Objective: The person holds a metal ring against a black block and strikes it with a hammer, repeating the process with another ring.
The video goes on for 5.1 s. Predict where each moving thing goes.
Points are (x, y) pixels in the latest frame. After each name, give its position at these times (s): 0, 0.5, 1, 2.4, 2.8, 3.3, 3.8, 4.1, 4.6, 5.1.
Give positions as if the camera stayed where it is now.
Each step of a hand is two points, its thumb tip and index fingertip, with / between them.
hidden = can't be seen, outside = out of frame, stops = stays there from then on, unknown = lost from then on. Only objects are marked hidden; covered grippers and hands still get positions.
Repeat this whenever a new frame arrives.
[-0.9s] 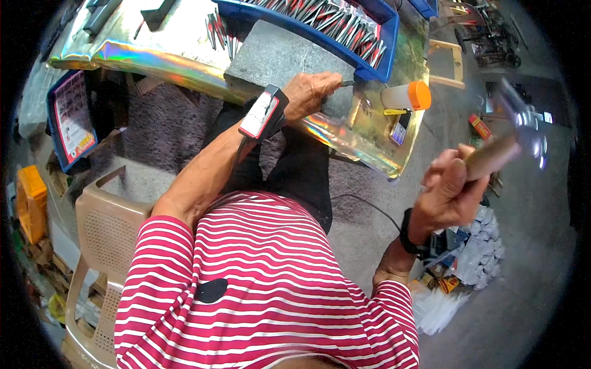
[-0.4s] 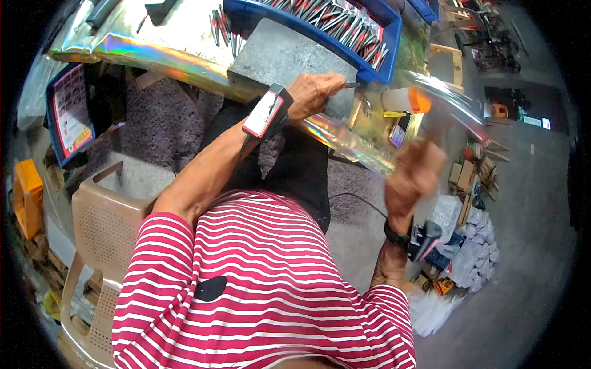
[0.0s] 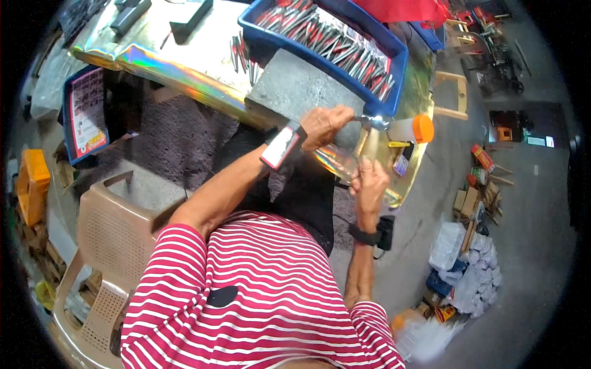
hammer with wooden handle: (371, 143) (347, 144) stops
slim red and steel tool: (356, 118) (321, 43) (289, 7) hidden hidden hidden hidden hidden hidden hidden
slim dark metal tool: hidden hidden hidden hidden (228, 49) (228, 50) (228, 52) (233, 51) (230, 61) (230, 61)
left hand: (338, 126)/(346, 118) (321, 56)/(321, 49) (284, 23)/(281, 18) (235, 55)/(232, 54) (225, 62)/(223, 62) (219, 62)/(216, 65) (212, 63)/(207, 60) (218, 61)/(211, 59) (220, 64)/(212, 58) (212, 61)/(210, 61)
right hand: (365, 158)/(359, 168) (343, 162)/(350, 162) (429, 305)/(419, 310) (414, 311)/(403, 316) (418, 323)/(406, 329) (411, 368)/outside outside outside (382, 152)/(380, 149) (376, 146)/(379, 148)

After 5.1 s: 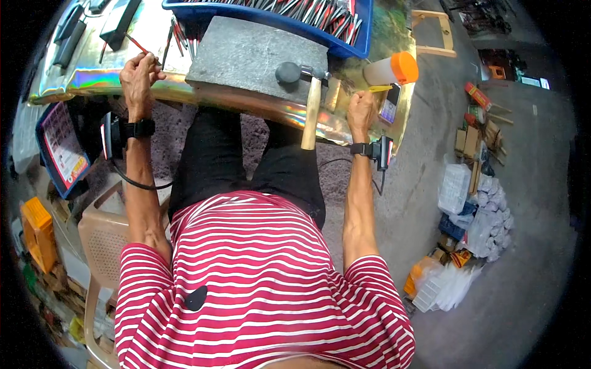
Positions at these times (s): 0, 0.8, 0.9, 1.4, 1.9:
slim red and steel tool: (140, 47) (190, 59) (201, 64) (226, 73) (230, 79)
small metal ring: hidden (356, 98) (354, 95) (295, 85) (265, 100)
left hand: (150, 55)/(150, 55) (207, 69)/(212, 66) (216, 73)/(219, 65) (242, 81)/(245, 76) (239, 82)/(246, 78)
right hand: (356, 95)/(360, 96) (360, 94)/(359, 95) (358, 93)/(357, 92) (308, 90)/(307, 82) (274, 102)/(270, 91)

